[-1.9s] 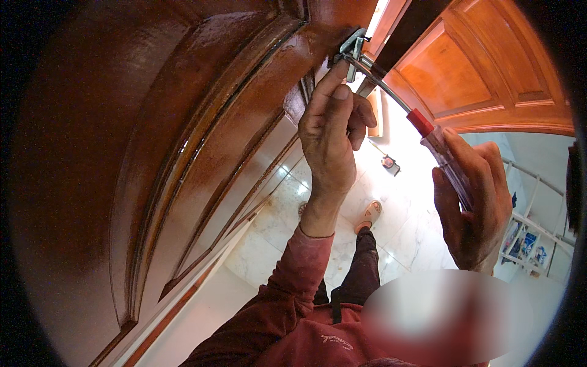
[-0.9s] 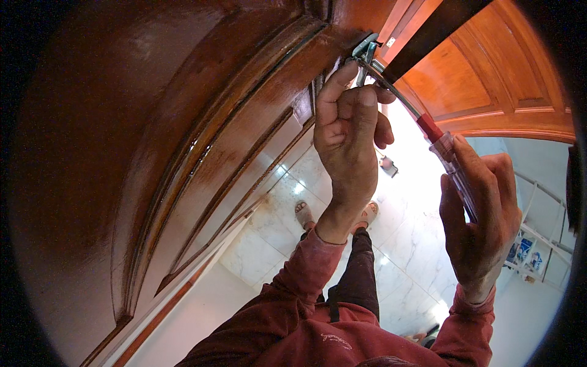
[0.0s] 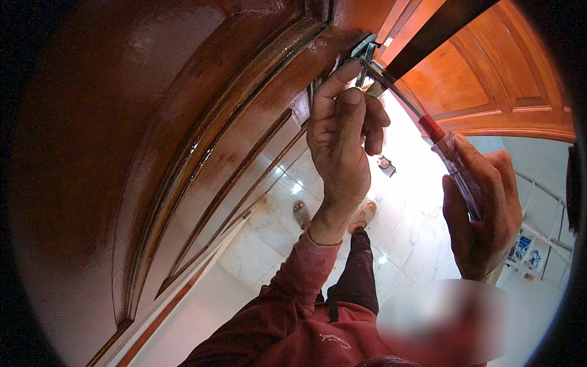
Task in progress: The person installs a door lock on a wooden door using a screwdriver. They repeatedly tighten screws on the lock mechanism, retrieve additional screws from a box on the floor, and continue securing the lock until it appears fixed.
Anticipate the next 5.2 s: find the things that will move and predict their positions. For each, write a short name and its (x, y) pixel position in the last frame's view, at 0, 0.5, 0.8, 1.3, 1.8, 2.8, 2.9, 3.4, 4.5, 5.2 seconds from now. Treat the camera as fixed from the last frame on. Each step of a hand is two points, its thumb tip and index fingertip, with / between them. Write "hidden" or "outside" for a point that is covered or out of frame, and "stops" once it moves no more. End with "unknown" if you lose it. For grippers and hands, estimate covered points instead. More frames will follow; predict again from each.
screwdriver with red and clear handle: (431, 128) (440, 133) (434, 128) (438, 134) (477, 155) (467, 155) (475, 149) (413, 73) (355, 75) (389, 65)
left hand: (357, 95)/(359, 66) (360, 97)/(360, 68) (359, 101)/(363, 68) (357, 89)/(366, 67) (367, 78)/(374, 73) (337, 101)/(341, 81) (334, 101)/(341, 83) (357, 81)/(365, 65) (350, 76)/(370, 70) (354, 66)/(360, 57)
right hand: (457, 181)/(460, 141) (457, 186)/(466, 148) (455, 184)/(463, 145) (455, 189)/(468, 151) (466, 210)/(483, 169) (472, 178)/(478, 137) (481, 183)/(486, 141) (482, 89)/(433, 24) (417, 48)/(462, 20) (438, 43)/(478, 19)

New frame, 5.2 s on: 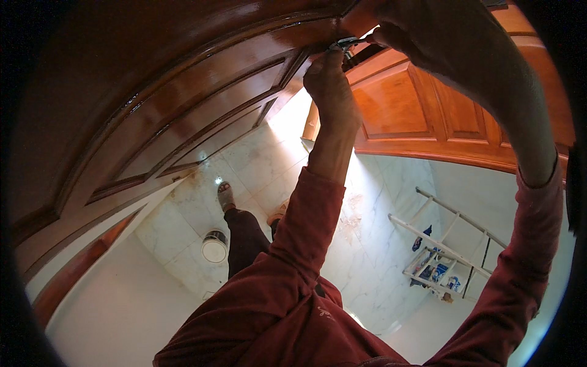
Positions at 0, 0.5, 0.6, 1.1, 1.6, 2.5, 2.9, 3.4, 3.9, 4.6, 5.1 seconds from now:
screwdriver with red and clear handle: (370, 39) (377, 41) (382, 43) (395, 87) (358, 113) (363, 101) (360, 89) (355, 82) (365, 76) (361, 77) (369, 73)
left hand: (338, 50)/(343, 48) (333, 45)/(330, 45) (337, 46)/(332, 46) (329, 49)/(325, 50) (326, 54)/(323, 54) (324, 48)/(323, 48) (323, 43)/(320, 43) (322, 38)/(317, 38) (323, 37)/(318, 38) (327, 36)/(319, 33) (328, 38)/(323, 34)
right hand: (395, 34)/(419, 32) (402, 37)/(399, 22) (407, 42)/(400, 25) (414, 116)/(413, 93) (362, 143)/(374, 122) (365, 133)/(377, 113) (365, 122)/(375, 100) (361, 114)/(370, 96) (374, 110)/(378, 87) (373, 105)/(376, 85) (385, 104)/(381, 78)

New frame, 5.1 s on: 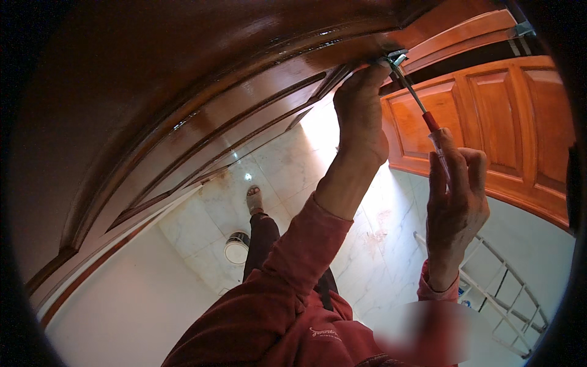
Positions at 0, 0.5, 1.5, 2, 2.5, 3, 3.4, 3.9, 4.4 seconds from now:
screwdriver with red and clear handle: (429, 121) (419, 124) (418, 116) (418, 116) (415, 116) (420, 117) (410, 119) (423, 117) (423, 115)
dark wooden door with long metal handle: (206, 101) (203, 94) (185, 104) stops
left hand: (387, 70)/(380, 61) (379, 78)/(374, 72) (413, 89)/(417, 90) (411, 85)/(418, 92) (404, 84)/(418, 94) (405, 85)/(420, 95) (403, 82)/(413, 92) (414, 99)/(429, 109) (410, 91)/(426, 104)
right hand: (439, 158)/(442, 131) (430, 155)/(428, 140) (425, 157)/(432, 141) (427, 154)/(428, 133) (434, 154)/(427, 144) (439, 156)/(426, 140) (434, 153)/(420, 142) (437, 154)/(435, 142) (447, 153)/(428, 149)

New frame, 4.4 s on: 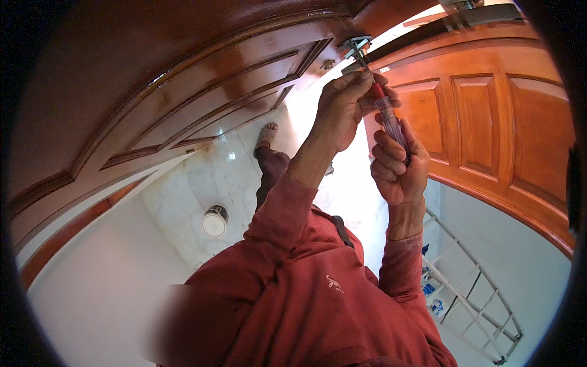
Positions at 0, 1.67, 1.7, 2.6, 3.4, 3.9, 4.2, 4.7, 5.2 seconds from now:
screwdriver with red and clear handle: (378, 91) (368, 93) (368, 93) (364, 95) (365, 94) (369, 93) (364, 93) (361, 97) (362, 99)
left hand: (366, 71)/(382, 82) (362, 69)/(376, 78) (361, 69)/(375, 78) (356, 65)/(370, 77) (356, 66)/(372, 84) (364, 67)/(375, 86) (362, 66)/(371, 81) (359, 70)/(369, 85) (363, 70)/(366, 89)
right hand: (399, 124)/(382, 120) (367, 124)/(382, 104) (366, 124)/(381, 105) (388, 122)/(369, 112) (376, 123)/(368, 117) (384, 121)/(375, 117) (390, 117)/(361, 109) (356, 127)/(370, 116) (368, 125)/(364, 121)

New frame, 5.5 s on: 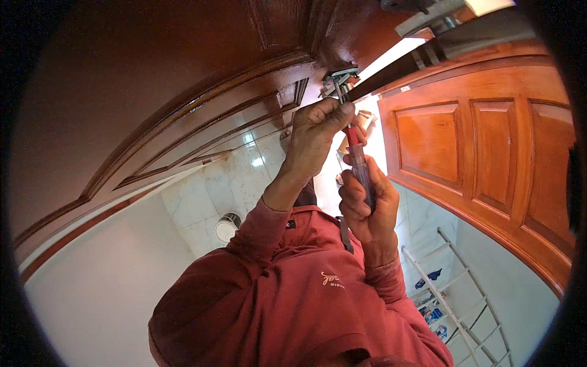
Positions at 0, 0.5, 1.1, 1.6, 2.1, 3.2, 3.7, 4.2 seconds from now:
screwdriver with red and clear handle: (351, 136) (347, 137) (352, 133) (351, 137) (355, 132) (395, 174) (373, 143) (368, 140)
dark wooden door with long metal handle: (191, 103) (191, 103) (191, 103) (191, 103) (191, 103) (181, 112) (172, 111) (171, 102)
left hand: (349, 107)/(356, 122) (343, 101)/(352, 119) (342, 96)/(355, 107) (342, 112)/(356, 123) (346, 107)/(355, 118) (327, 99)/(326, 94) (314, 111)/(312, 100) (316, 118)/(312, 109)
right hand: (378, 160)/(351, 157) (349, 172)/(353, 158) (355, 166)/(363, 148) (356, 167)/(356, 157) (357, 168)/(367, 149) (402, 200)/(392, 183) (384, 172)/(381, 154) (385, 169)/(378, 151)

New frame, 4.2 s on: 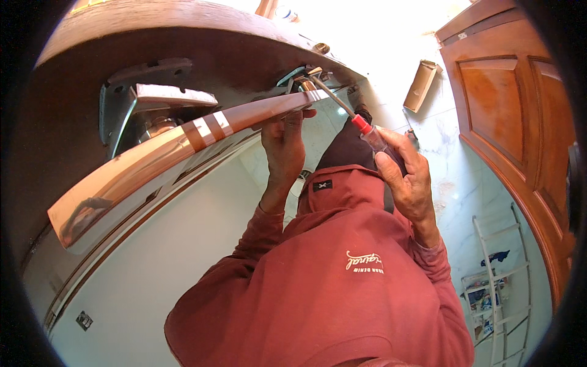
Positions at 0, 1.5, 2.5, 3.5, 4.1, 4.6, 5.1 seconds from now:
screwdriver with red and clear handle: (360, 123) (358, 123) (352, 130) (346, 154) (377, 159) (381, 138) (382, 130)
left hand: (297, 109)/(300, 96) (346, 109)/(356, 106) (335, 109)/(353, 108) (347, 145)/(352, 142) (377, 142)/(381, 146) (389, 135)/(387, 139) (389, 127)/(387, 132)
right hand: (379, 157)/(377, 133) (382, 149)/(377, 129) (374, 166)/(375, 151) (316, 75)/(327, 77) (402, 147)/(400, 152) (418, 112)/(418, 116) (418, 91)/(418, 91)

